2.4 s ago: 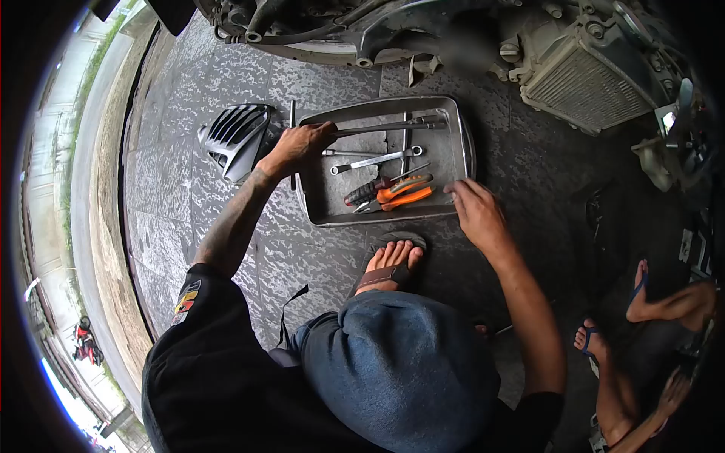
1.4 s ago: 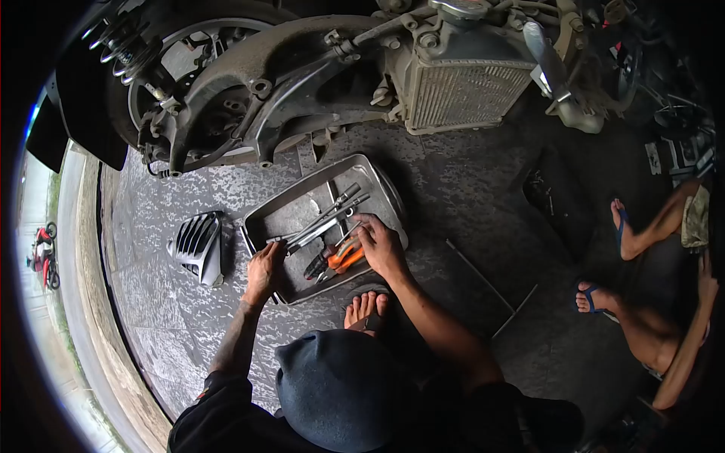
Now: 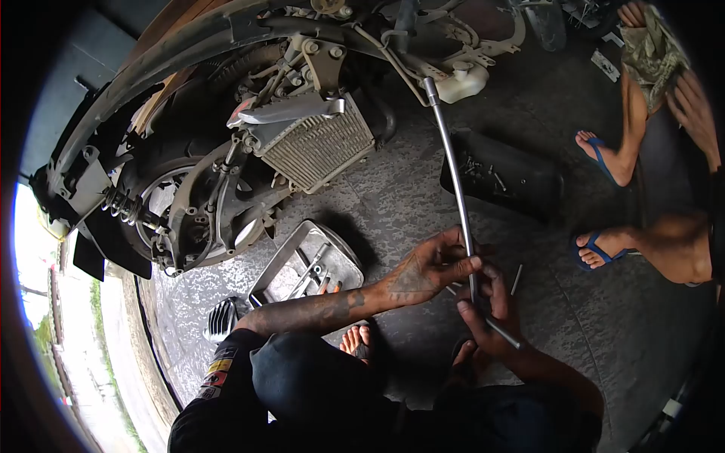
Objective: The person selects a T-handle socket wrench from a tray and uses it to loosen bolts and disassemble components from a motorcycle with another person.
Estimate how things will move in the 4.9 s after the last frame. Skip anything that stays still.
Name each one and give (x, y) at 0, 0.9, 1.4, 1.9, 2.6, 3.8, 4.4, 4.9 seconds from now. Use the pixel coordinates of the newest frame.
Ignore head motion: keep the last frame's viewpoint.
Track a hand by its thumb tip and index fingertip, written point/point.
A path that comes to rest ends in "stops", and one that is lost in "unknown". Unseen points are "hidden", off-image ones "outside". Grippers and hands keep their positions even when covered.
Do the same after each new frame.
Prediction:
long chrome T-handle socket wrench: (461, 210) (429, 231) (414, 226) (400, 224) (406, 222) (402, 218) (398, 215) (396, 227)
left hand: (477, 253)/(479, 255) (423, 210)/(431, 228) (408, 209)/(405, 230) (483, 269)/(482, 281) (422, 254)/(437, 280) (461, 301)/(460, 275) (479, 280)/(475, 255) (462, 279)/(458, 236)
right hand: (462, 308)/(477, 262) (452, 264)/(445, 256) (435, 259)/(423, 249) (416, 275)/(420, 248) (445, 285)/(427, 233) (418, 262)/(413, 264) (416, 257)/(410, 266) (440, 268)/(429, 282)

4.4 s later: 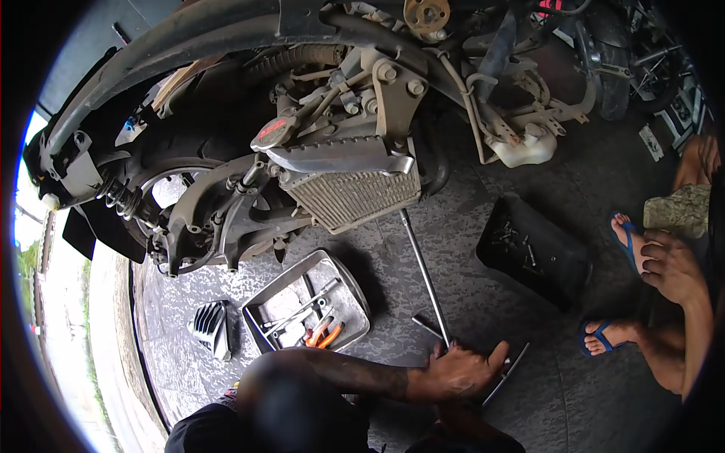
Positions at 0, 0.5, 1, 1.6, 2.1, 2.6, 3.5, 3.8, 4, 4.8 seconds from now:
long chrome T-handle socket wrench: (427, 283) (426, 304) (473, 338) (482, 329) (491, 347) (498, 383) (583, 252) (573, 186) (572, 177) (568, 195)
slim steel T-handle socket wrench: (458, 345) (458, 345) (458, 345) (458, 345) (458, 345) (458, 345) (458, 345) (458, 345) (458, 345) (430, 268)
left hand: (492, 368)/(495, 342) (485, 388)/(494, 344) (423, 328)/(427, 314) (446, 301)/(447, 292) (440, 348)/(447, 342) (432, 288)/(438, 284) (434, 295)/(443, 284) (481, 262)/(488, 250) (461, 266)/(452, 265) (426, 294)/(416, 290)
right hand: (435, 334)/(426, 338) (456, 347)/(441, 357) (493, 378)/(478, 386) (492, 371)/(492, 369) (498, 395)/(496, 392) (503, 437)/(488, 435) (599, 316)/(571, 316) (599, 227)/(575, 235) (598, 215)/(577, 223) (599, 239)/(578, 248)

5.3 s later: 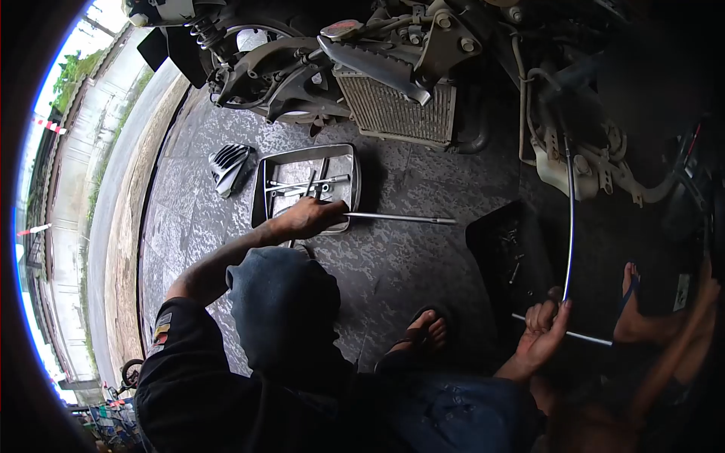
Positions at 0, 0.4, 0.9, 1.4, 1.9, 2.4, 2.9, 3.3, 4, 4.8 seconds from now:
long chrome T-handle socket wrench: (571, 236) (571, 237) (568, 231) (575, 216) (576, 169) (576, 150) (573, 139) (569, 145) (573, 138) (574, 141)
slim steel T-handle socket wrench: (372, 216) (304, 189) (301, 181) (309, 175) stops
left hand: (341, 221)/(340, 212) (285, 194)/(284, 192) (286, 189)/(286, 186) (288, 185)/(287, 183) (444, 262)/(458, 256) (526, 257)/(538, 247) (614, 241)/(623, 210) (616, 264)/(598, 249) (656, 251)/(636, 250) (658, 251)/(641, 252)
right hand: (573, 300)/(549, 288) (570, 302)/(548, 289) (567, 300)/(545, 287) (575, 285)/(550, 275) (582, 223)/(557, 216) (590, 203)/(564, 199) (585, 219)/(568, 205) (604, 228)/(593, 212) (609, 233)/(605, 218) (576, 227)/(579, 210)

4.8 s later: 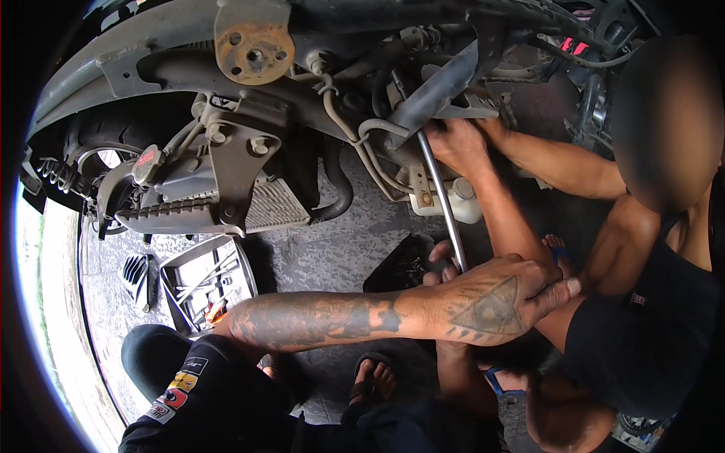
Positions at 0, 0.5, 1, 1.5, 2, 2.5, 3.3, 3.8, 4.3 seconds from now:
long chrome T-handle socket wrench: (441, 190) (442, 192) (424, 189) (439, 227) (450, 218) (439, 204) (437, 195) (446, 207) (434, 200)
left hand: (574, 306)/(555, 295) (546, 327)/(518, 327) (428, 232)/(427, 255) (459, 252)/(446, 271) (466, 249)/(460, 269) (462, 242)/(456, 259) (457, 221)/(455, 242) (482, 264)/(470, 284) (466, 247)/(455, 264)
right hand: (465, 291)/(467, 262) (476, 289)/(489, 256) (415, 289)/(438, 259) (427, 289)/(480, 260) (414, 347)/(421, 316) (421, 351)/(434, 305) (443, 345)/(452, 298) (472, 353)/(511, 306) (439, 389)/(425, 384)

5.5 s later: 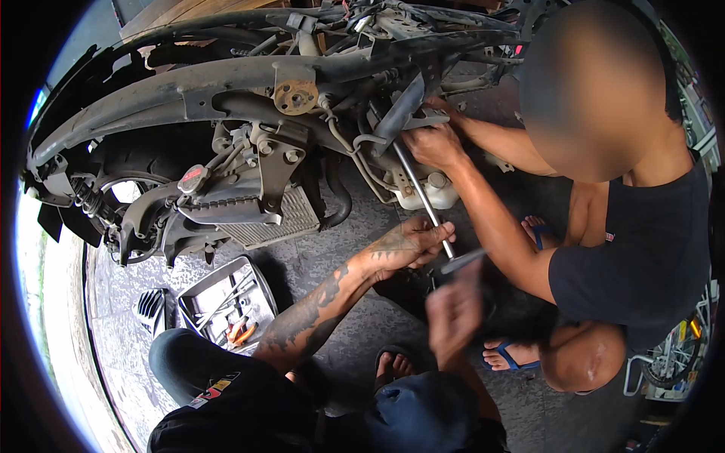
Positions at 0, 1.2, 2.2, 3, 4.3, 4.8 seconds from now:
long chrome T-handle socket wrench: (418, 189) (409, 186) (415, 190) (403, 251) (424, 288) (446, 252)
left hand: (451, 223)/(446, 242) (437, 206)/(435, 229) (438, 226)/(441, 243) (432, 297)/(432, 307) (431, 312)/(429, 319) (437, 247)/(439, 258)
right hand: (438, 291)/(437, 280) (388, 133)/(378, 114) (394, 128)/(391, 115) (411, 195)/(401, 170) (433, 362)/(440, 333) (445, 297)/(455, 279)

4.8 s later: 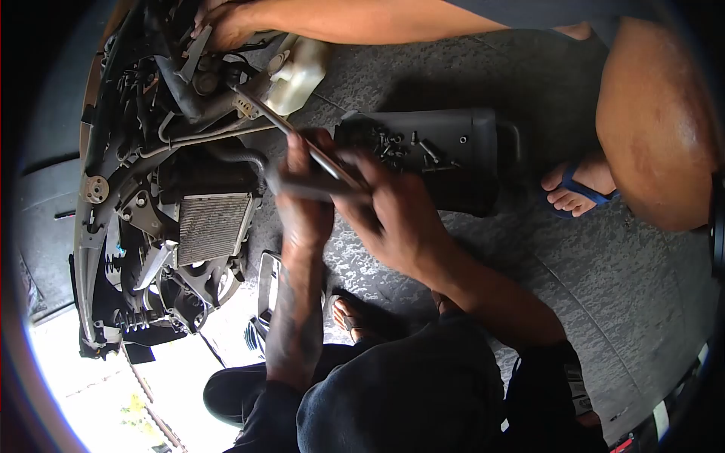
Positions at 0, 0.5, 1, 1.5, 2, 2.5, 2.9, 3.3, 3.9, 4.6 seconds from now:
long chrome T-handle socket wrench: (294, 136) (274, 105) (283, 91) (253, 94) (214, 109) (218, 111) (261, 93) (258, 91) (261, 89) (246, 98)
left hand: (286, 139)/(324, 140) (257, 97)/(280, 93) (265, 84)/(292, 93) (241, 95)/(271, 97) (177, 98)/(237, 144) (178, 188)/(211, 204) (288, 101)/(318, 109) (301, 95)/(324, 103) (301, 92)/(332, 102) (275, 90)/(296, 101)
right hand: (336, 193)/(338, 157) (284, 120)/(303, 123) (294, 102)/(306, 117) (271, 117)/(286, 119) (288, 145)/(276, 118) (310, 142)/(294, 115) (321, 121)/(315, 82) (405, 145)/(406, 126) (405, 261)/(406, 257) (332, 191)/(295, 154)

